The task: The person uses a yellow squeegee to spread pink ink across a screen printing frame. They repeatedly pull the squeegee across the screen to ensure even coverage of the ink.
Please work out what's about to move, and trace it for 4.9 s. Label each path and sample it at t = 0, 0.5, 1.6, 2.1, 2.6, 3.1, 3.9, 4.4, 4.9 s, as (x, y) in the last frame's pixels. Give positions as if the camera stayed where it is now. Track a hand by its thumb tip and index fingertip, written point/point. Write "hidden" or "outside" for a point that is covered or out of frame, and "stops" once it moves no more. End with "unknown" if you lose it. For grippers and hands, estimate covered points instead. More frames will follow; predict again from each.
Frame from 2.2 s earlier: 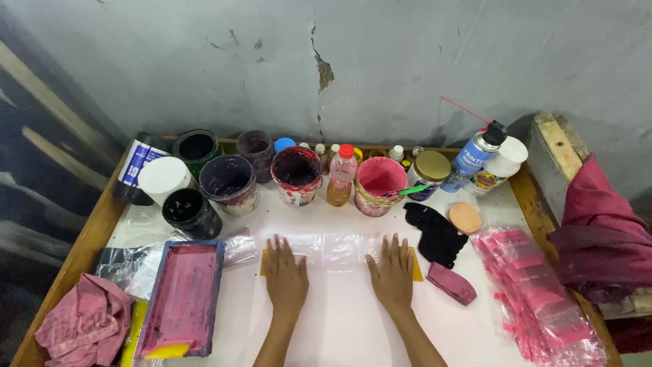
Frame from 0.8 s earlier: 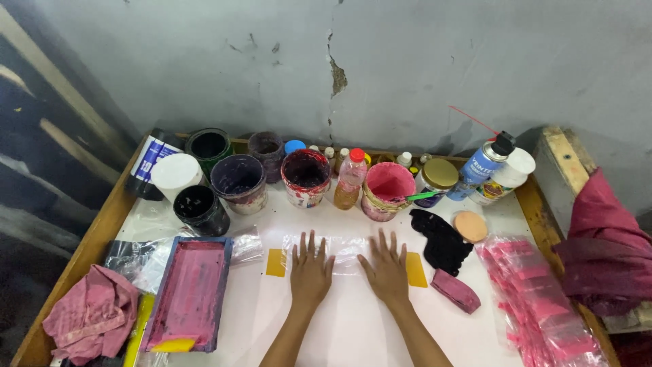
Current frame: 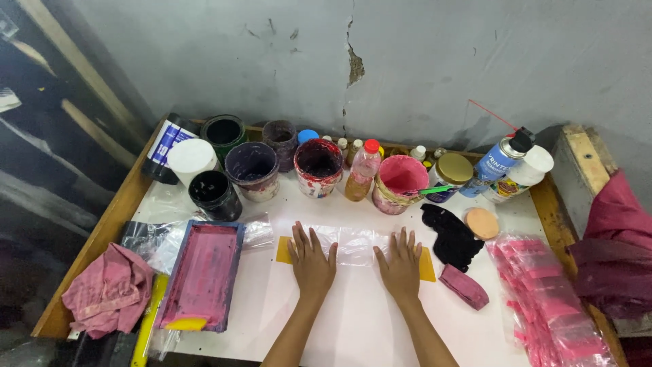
blue screen printing frame with pink ink: (203, 275) (209, 278) (311, 269) (353, 267) (362, 266) (364, 268) (361, 261) (387, 258) (389, 254)
left hand: (335, 242)/(312, 230) (208, 257)/(187, 244) (287, 266)/(283, 264) (327, 262)/(319, 278) (338, 258)/(331, 275) (340, 262)/(334, 276) (339, 254)/(332, 268) (366, 252)/(359, 266) (369, 248)/(362, 261)
right hand: (375, 247)/(391, 234) (283, 269)/(280, 264) (335, 262)/(335, 271) (380, 211)/(423, 193) (394, 203)/(424, 191) (369, 201)/(377, 195) (397, 221)/(402, 212) (413, 268)/(415, 259) (414, 267)/(418, 255)

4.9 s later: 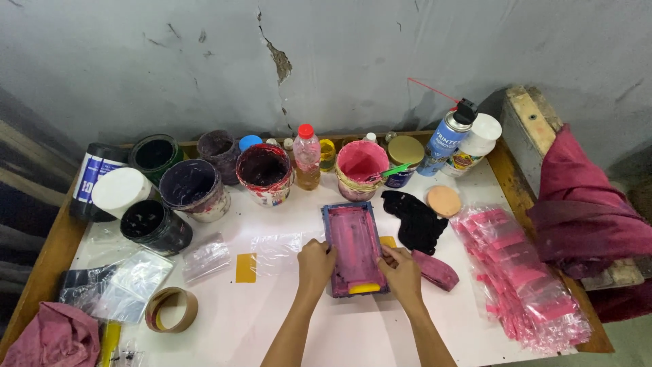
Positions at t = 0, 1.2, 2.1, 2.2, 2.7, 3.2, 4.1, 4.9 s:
yellow squeegee: (365, 288) (365, 288) (367, 287) (367, 287) (366, 284) (362, 271) (349, 234) (351, 233)
left hand: (331, 248)/(326, 262) (338, 247)/(332, 253) (372, 301)/(328, 248) (370, 298)/(327, 248) stops
right hand: (378, 259)/(381, 245) (381, 258)/(385, 245) (365, 293)/(362, 281) (366, 293)/(361, 282) (364, 288)/(357, 283) (359, 273)/(359, 272) (346, 237)/(350, 233) (350, 238)/(354, 239)

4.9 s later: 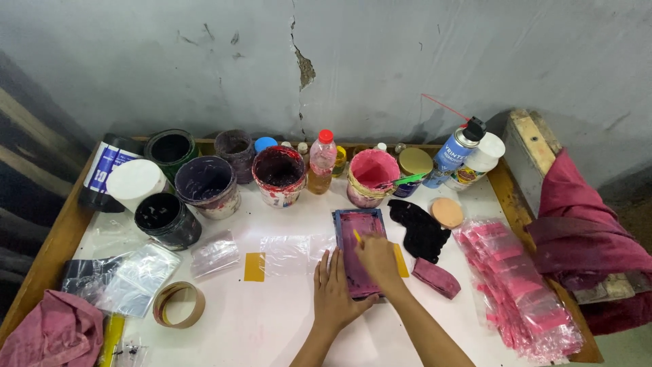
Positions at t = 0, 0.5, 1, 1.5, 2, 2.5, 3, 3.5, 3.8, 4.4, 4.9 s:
yellow squeegee: (359, 239) (356, 241) (358, 249) (363, 256) (374, 258) (368, 221) (355, 230) (360, 272) (369, 244) (367, 261) (368, 232)
right hand: (360, 243)/(363, 245) (358, 248)/(357, 236) (357, 253)/(363, 255) (364, 264)/(369, 260) (373, 266)/(375, 254) (371, 228)/(375, 236) (362, 235)/(352, 227) (371, 284)/(361, 272) (379, 251)/(361, 245) (379, 275)/(366, 258) (386, 244)/(367, 235)

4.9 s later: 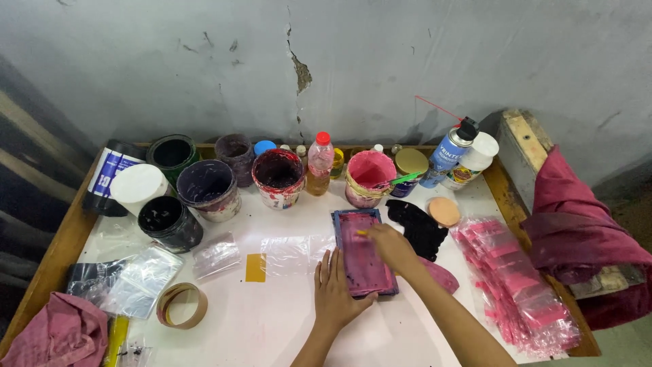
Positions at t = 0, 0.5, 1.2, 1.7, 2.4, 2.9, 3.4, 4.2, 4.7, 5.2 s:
yellow squeegee: (365, 232) (357, 241) (368, 233) (369, 263) (358, 235) (366, 277) (365, 237) (365, 225) (368, 253) (371, 260)
right hand: (383, 243)/(364, 235) (372, 247)/(354, 237) (378, 240)/(361, 233) (382, 273)/(364, 263) (371, 242)/(350, 235) (368, 301)/(357, 281) (370, 243)/(360, 237) (375, 229)/(356, 225) (375, 262)/(362, 254) (374, 267)/(370, 260)

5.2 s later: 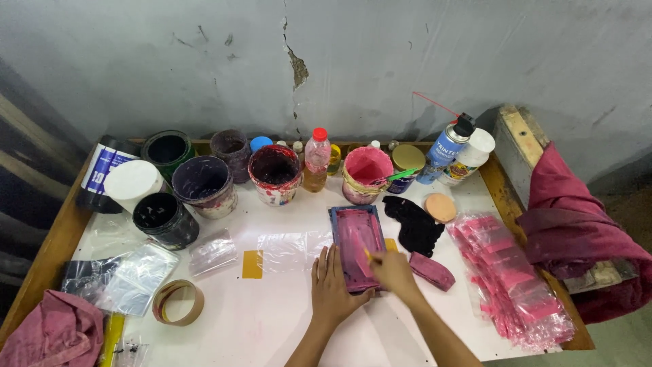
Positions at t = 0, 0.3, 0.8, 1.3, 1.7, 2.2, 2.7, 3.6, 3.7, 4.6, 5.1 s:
yellow squeegee: (369, 256) (364, 231) (356, 223) (348, 224) (348, 218) (362, 259) (374, 246) (379, 269) (385, 275) (397, 269) (397, 269)
left hand: (376, 291)/(336, 247) (375, 289)/(336, 248) (375, 289)/(335, 247) (375, 291)/(335, 248) (375, 290)/(336, 248) (375, 290)/(336, 248) (376, 291)/(337, 249) (375, 290)/(338, 248) (374, 291)/(338, 248) (339, 262)/(332, 255) (339, 264)/(342, 265)
right hand: (372, 263)/(368, 256) (371, 238)/(369, 240) (360, 226)/(359, 230) (354, 230)/(360, 228) (355, 221)/(345, 218) (369, 271)/(354, 260) (373, 246)/(360, 242) (372, 289)/(363, 270) (384, 285)/(364, 274) (396, 260)/(389, 258) (393, 261)/(387, 260)

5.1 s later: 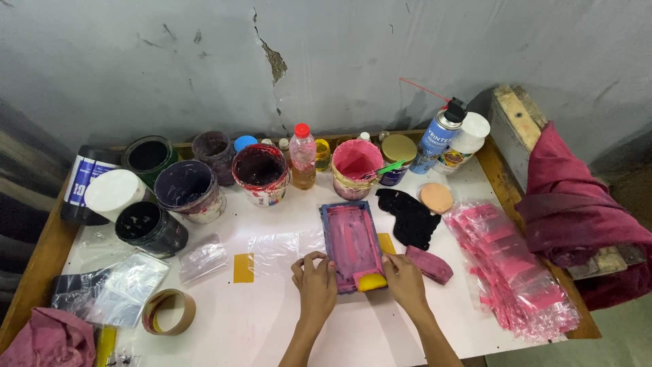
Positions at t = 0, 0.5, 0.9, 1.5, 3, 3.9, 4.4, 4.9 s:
blue screen printing frame with pink ink: (352, 248) (330, 252) (315, 255) (326, 252) stops
yellow squeegee: (371, 282) (371, 282) (371, 282) (371, 282) (371, 282) (331, 275) (312, 277) (299, 241)
left hand: (330, 264)/(334, 264) (308, 274)/(307, 265) (295, 277)/(291, 268) (305, 276)/(301, 264) (304, 268)/(302, 258) (310, 292)/(297, 260) (353, 298)/(297, 264) (300, 264)/(297, 254)
right hand: (386, 258)/(381, 256) (361, 267)/(358, 259) (343, 276)/(344, 262) (355, 278)/(356, 260) (350, 269)/(354, 252) (345, 299)/(335, 276) (338, 274)/(334, 263) (330, 236)/(332, 243)

